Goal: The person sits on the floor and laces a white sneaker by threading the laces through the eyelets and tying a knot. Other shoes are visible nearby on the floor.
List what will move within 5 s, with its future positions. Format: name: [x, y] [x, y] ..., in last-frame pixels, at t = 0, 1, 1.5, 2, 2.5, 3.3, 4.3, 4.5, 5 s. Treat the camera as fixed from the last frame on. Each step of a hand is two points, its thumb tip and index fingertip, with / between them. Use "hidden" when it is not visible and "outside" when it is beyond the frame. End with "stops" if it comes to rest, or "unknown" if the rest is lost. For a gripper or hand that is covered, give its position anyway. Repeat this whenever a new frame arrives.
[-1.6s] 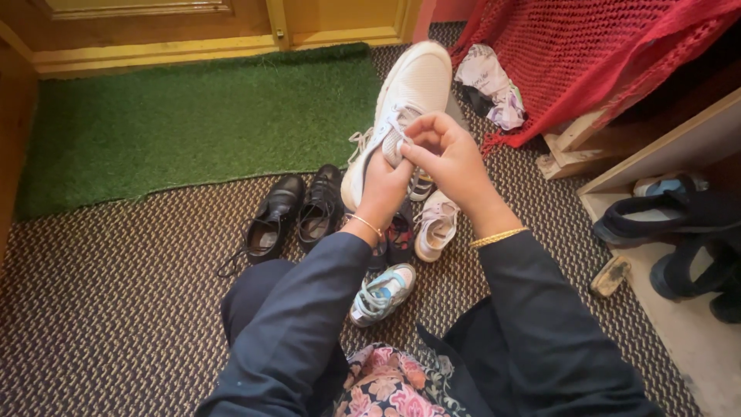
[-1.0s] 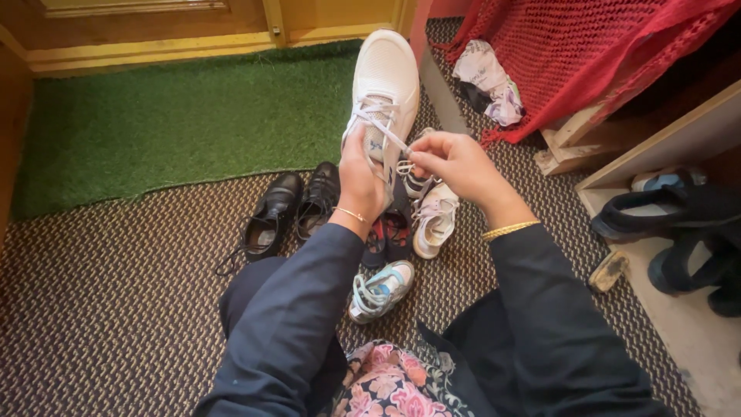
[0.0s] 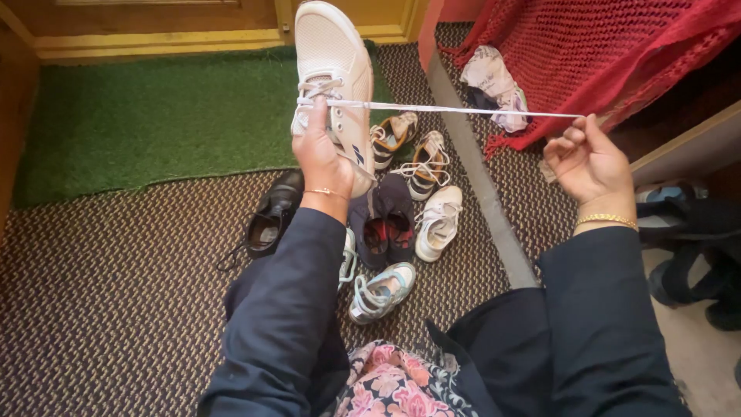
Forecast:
white sneaker: [333, 86] [371, 114] [361, 111] [369, 111] [375, 108] [384, 105] [384, 101] [379, 95] [326, 84]
white shoelace: [440, 109] [386, 135] [405, 167] [390, 134] [384, 130] [392, 127] [385, 120] [376, 112] [343, 170]
left hand: [319, 102]/[315, 90] [364, 126]/[365, 118] [359, 124]/[359, 117] [368, 126]/[367, 118] [377, 133]/[375, 120] [394, 139]/[391, 123] [375, 134]/[397, 118] [376, 143]/[396, 132] [325, 114]/[339, 102]
right hand: [595, 113]/[585, 122] [404, 138]/[407, 129] [448, 192]/[440, 179] [432, 137]/[442, 122] [404, 133]/[420, 120] [402, 135]/[424, 118] [398, 141]/[398, 133] [387, 155]/[379, 135] [376, 320]/[377, 322]

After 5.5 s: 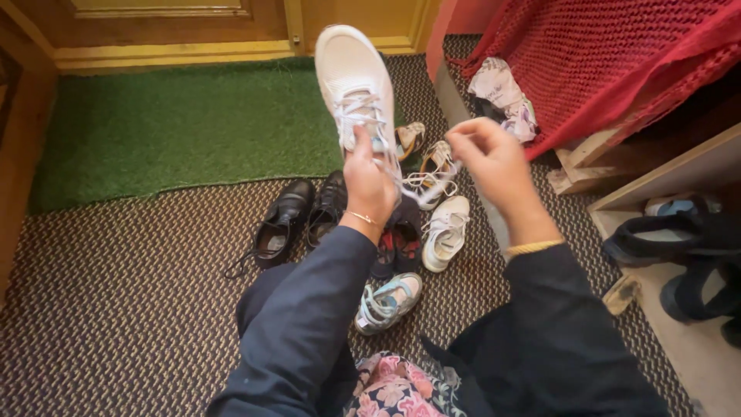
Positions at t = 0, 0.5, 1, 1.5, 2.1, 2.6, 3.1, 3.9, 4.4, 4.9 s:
white sneaker: [358, 97] [374, 103] [376, 107] [377, 106] [390, 109] [393, 109] [399, 110] [370, 115] [368, 112] [370, 99]
white shoelace: [396, 174] [388, 132] [388, 134] [387, 133] [398, 134] [399, 133] [404, 140] [386, 139] [389, 140] [382, 127]
left hand: [356, 128]/[368, 119] [374, 139]/[393, 127] [376, 139]/[393, 128] [378, 139]/[393, 130] [389, 147]/[406, 133] [395, 149]/[407, 137] [390, 143]/[409, 132] [379, 144]/[395, 130] [376, 144]/[390, 132] [384, 144]/[384, 124]
right hand: [449, 134]/[449, 133] [406, 162]/[416, 163] [397, 170]/[408, 169] [415, 152]/[426, 148] [417, 148]/[422, 145] [418, 145]/[423, 146] [421, 141]/[420, 143] [403, 171]/[410, 168] [409, 179]/[417, 172] [416, 160]/[417, 154]

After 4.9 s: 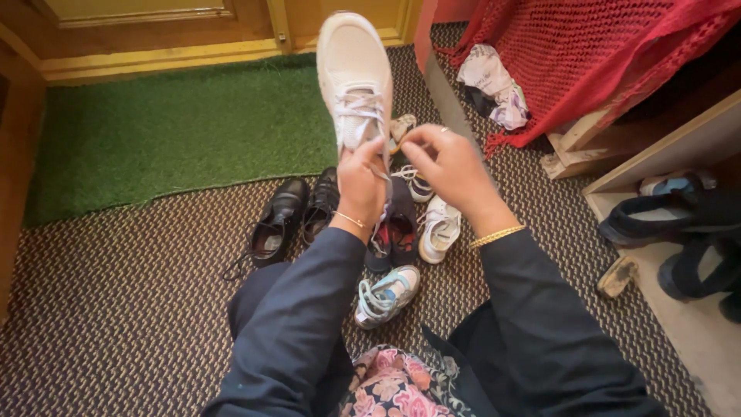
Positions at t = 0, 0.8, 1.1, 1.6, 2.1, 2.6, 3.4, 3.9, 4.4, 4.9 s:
white sneaker: [357, 90] [389, 102] [390, 107] [388, 108] [397, 111] [389, 148] [411, 173] [404, 170] [403, 163] [398, 160]
white shoelace: [370, 119] [394, 120] [401, 126] [405, 126] [405, 137] [458, 124] [474, 127] [426, 156] [425, 143] [429, 172]
left hand: [373, 136]/[373, 115] [375, 137]/[401, 121] [390, 144]/[411, 133] [399, 147]/[410, 136] [399, 141]/[401, 130] [414, 172]/[408, 159] [426, 198]/[429, 186] [422, 197]/[425, 178] [417, 195]/[424, 177] [415, 194]/[422, 177]
right hand: [405, 151]/[406, 144] [400, 150]/[409, 147] [410, 149]/[418, 146] [412, 145]/[423, 145] [419, 137]/[418, 135] [505, 97]/[501, 72] [496, 75]/[487, 62] [435, 154]/[433, 150] [440, 137]/[433, 131] [430, 157]/[432, 150]

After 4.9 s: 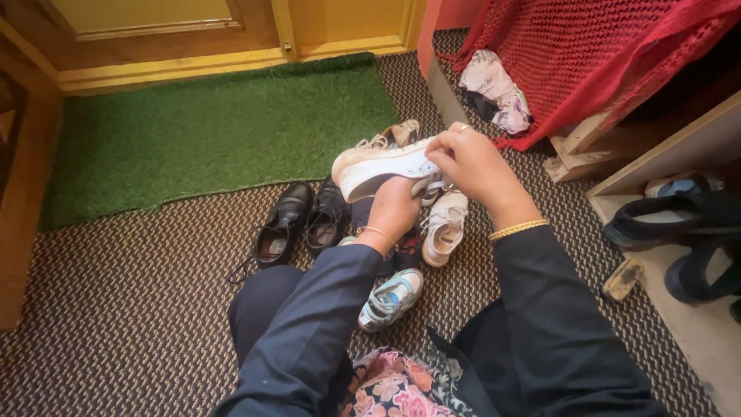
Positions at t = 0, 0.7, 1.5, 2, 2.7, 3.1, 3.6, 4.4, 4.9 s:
white sneaker: [401, 163] [400, 164] [397, 163] [414, 176] [412, 179] [413, 175] [413, 175] [406, 172] [405, 169]
white shoelace: [431, 174] [429, 176] [423, 184] [422, 191] [429, 182] [433, 180] [435, 179] [420, 177] [414, 177]
left hand: [417, 196]/[424, 180] [418, 195]/[426, 178] [414, 191]/[418, 178] [413, 170]/[410, 161] [409, 169]/[413, 160] [409, 167]/[413, 158] [410, 170]/[414, 157] [408, 168]/[410, 156] [401, 165]/[404, 151]
right hand: [431, 159]/[433, 153] [428, 156]/[434, 153] [421, 174]/[419, 166] [417, 157]/[414, 151] [428, 163]/[421, 155] [437, 163]/[429, 145] [439, 157]/[437, 149] [426, 163]/[422, 160] [423, 161]/[415, 158]

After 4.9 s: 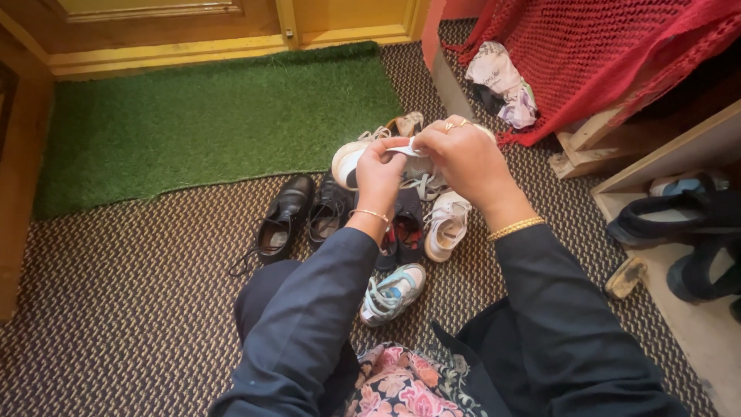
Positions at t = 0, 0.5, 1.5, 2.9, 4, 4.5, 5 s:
white sneaker: [409, 160] [407, 158] [369, 97] [395, 114] [389, 137] [387, 145] [385, 137]
white shoelace: [419, 168] [415, 169] [366, 149] [406, 120] [418, 139] [420, 148] [403, 151]
left hand: [404, 155]/[407, 141] [401, 150]/[398, 141] [343, 113]/[333, 105] [387, 141]/[374, 128] [397, 147]/[392, 133] [404, 155]/[403, 142] [394, 142]/[385, 130]
right hand: [429, 151]/[421, 148] [424, 156]/[414, 144] [385, 194]/[384, 188] [412, 125]/[416, 118] [428, 147]/[422, 146] [424, 144]/[424, 139] [408, 149]/[403, 140]

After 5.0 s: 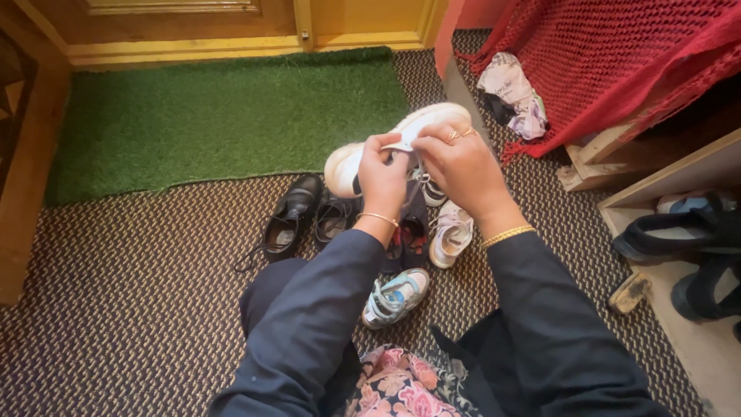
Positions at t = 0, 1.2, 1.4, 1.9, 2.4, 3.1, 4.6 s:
white sneaker: [398, 142] [408, 111] [413, 122] [407, 124] [408, 136] [405, 141] [405, 119]
white shoelace: [417, 156] [417, 119] [428, 128] [424, 130] [432, 143] [417, 157] [408, 142]
left hand: [407, 147]/[398, 135] [395, 139]/[381, 124] [408, 147]/[397, 132] [404, 144]/[396, 129] [412, 152]/[409, 136] [406, 153]/[399, 138] [388, 136]/[372, 133]
right hand: [422, 155]/[417, 146] [422, 140]/[427, 136] [428, 139]/[435, 131] [433, 142]/[436, 140] [439, 142]/[439, 137] [428, 156]/[421, 145] [415, 158]/[414, 163]

